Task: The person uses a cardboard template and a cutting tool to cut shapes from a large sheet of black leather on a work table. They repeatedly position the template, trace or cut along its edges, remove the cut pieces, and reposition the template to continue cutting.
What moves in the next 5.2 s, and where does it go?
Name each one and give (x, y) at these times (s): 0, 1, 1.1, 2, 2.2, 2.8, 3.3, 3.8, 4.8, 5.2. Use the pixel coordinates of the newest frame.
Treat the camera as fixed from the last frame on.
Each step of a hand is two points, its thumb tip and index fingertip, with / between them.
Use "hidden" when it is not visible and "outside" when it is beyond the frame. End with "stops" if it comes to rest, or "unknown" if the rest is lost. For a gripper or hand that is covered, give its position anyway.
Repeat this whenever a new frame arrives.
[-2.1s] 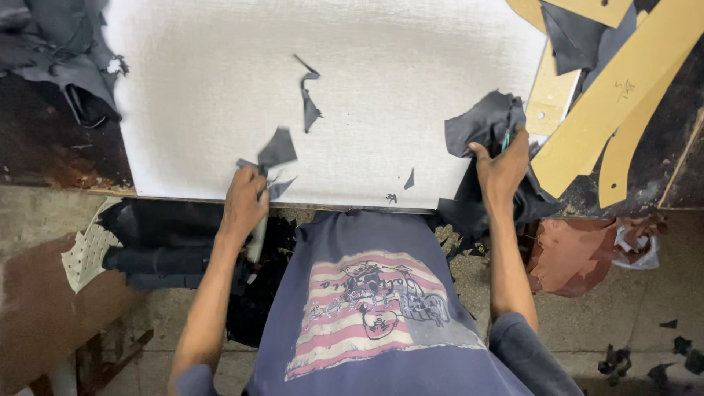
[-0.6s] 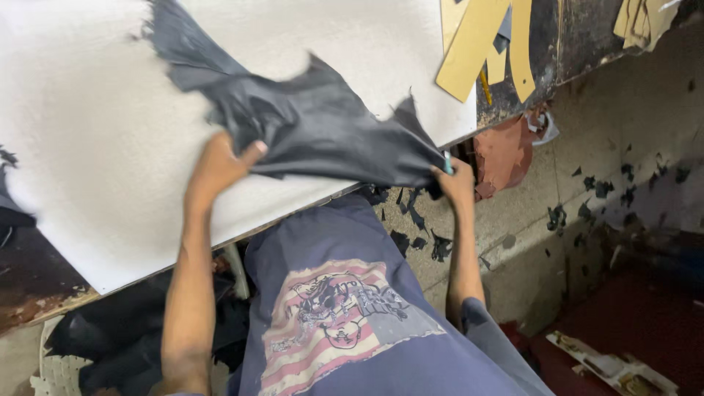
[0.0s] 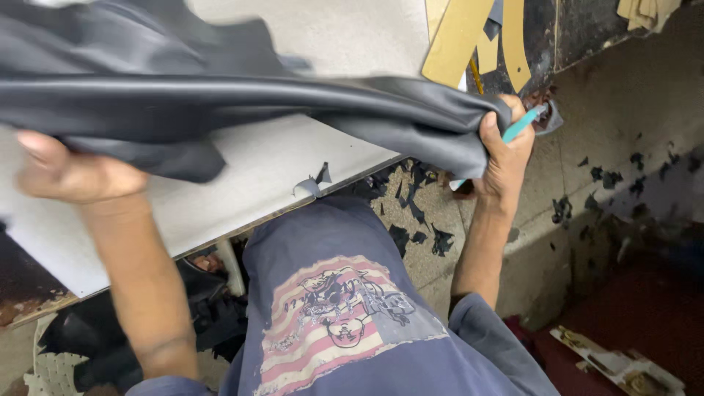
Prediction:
large black leather sheet: (220, 93) (229, 109) (230, 110) (171, 142) (173, 135) (241, 96) stops
teal cutting knife: (519, 125) (387, 82) (386, 79) (338, 124) (311, 168) (290, 193) (209, 103) (169, 68) (160, 59) (153, 65)
small gray leather scrap: (313, 181) (313, 181) (313, 181) (313, 181) (313, 181) (273, 198) hidden hidden hidden hidden
left hand: (29, 144)/(72, 87) (80, 237)/(65, 243) (76, 233)/(47, 230) (326, 98)/(300, 57) (292, 110)/(269, 73) (112, 200)/(60, 183) (107, 211)/(63, 179) (31, 160)/outside outside outside
right hand: (489, 116)/(493, 106) (368, 76)/(369, 81) (368, 73)/(371, 81) (314, 116)/(318, 107) (285, 173)/(288, 154) (297, 195)/(290, 191) (191, 114)/(209, 101) (148, 90)/(169, 82) (146, 70)/(159, 67) (143, 73)/(156, 69)

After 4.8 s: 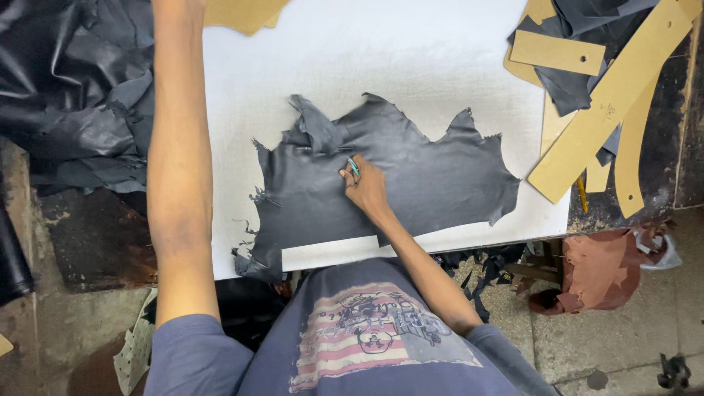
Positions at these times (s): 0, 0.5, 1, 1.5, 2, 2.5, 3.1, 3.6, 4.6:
large black leather sheet: (380, 176) (380, 176) (380, 176) (381, 174) (366, 166) (362, 160) stops
teal cutting knife: (353, 167) (349, 172) (347, 171) (338, 120) (364, 138) (410, 184) (420, 176) (418, 190) (387, 185)
wide notched yellow cardboard template: hidden (257, 22) (257, 22) (257, 22) hidden hidden (215, 26) (291, 159) (294, 191)
curved yellow cardboard template: (236, 13) (236, 13) outside (154, 11) hidden hidden hidden hidden hidden
left hand: outside (211, 39)/(220, 37) outside (325, 204)/(333, 189) (321, 149)/(318, 128) (250, 51)/(253, 33) (230, 38)/(228, 37) (271, 230)/(273, 217) (281, 227)/(266, 207)
right hand: (342, 173)/(351, 172) (341, 176)/(350, 174) (345, 178)/(347, 173) (338, 128)/(336, 108) (362, 135)/(356, 126) (402, 178)/(399, 166) (411, 168)/(403, 165) (411, 174)/(399, 177) (371, 188)/(369, 184)

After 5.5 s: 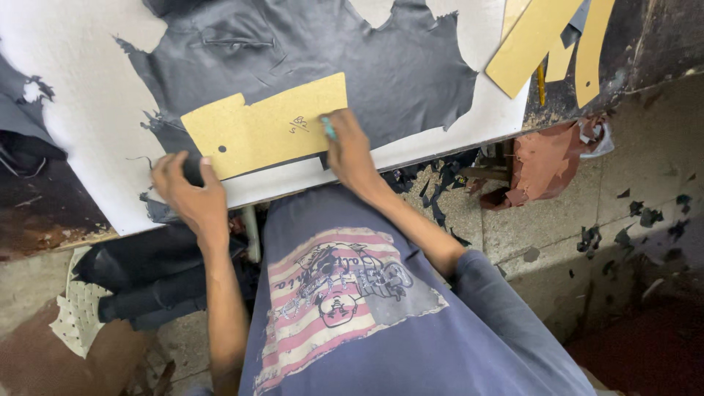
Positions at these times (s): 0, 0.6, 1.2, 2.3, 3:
large black leather sheet: (308, 68) (306, 85) (313, 84) (355, 77) (355, 77)
teal cutting knife: (329, 130) (215, 143) (216, 137) (366, 133) (370, 129)
wide notched yellow cardboard template: (267, 128) (268, 136) (264, 135) (282, 109) (303, 110)
left hand: (207, 166)/(183, 156) (170, 143)/(172, 155) (149, 159)/(156, 172) (226, 157)/(217, 140) (270, 140)/(242, 133)
right hand: (321, 132)/(318, 115) (214, 152)/(188, 117) (214, 150)/(182, 114) (349, 135)/(354, 119) (359, 131)/(363, 111)

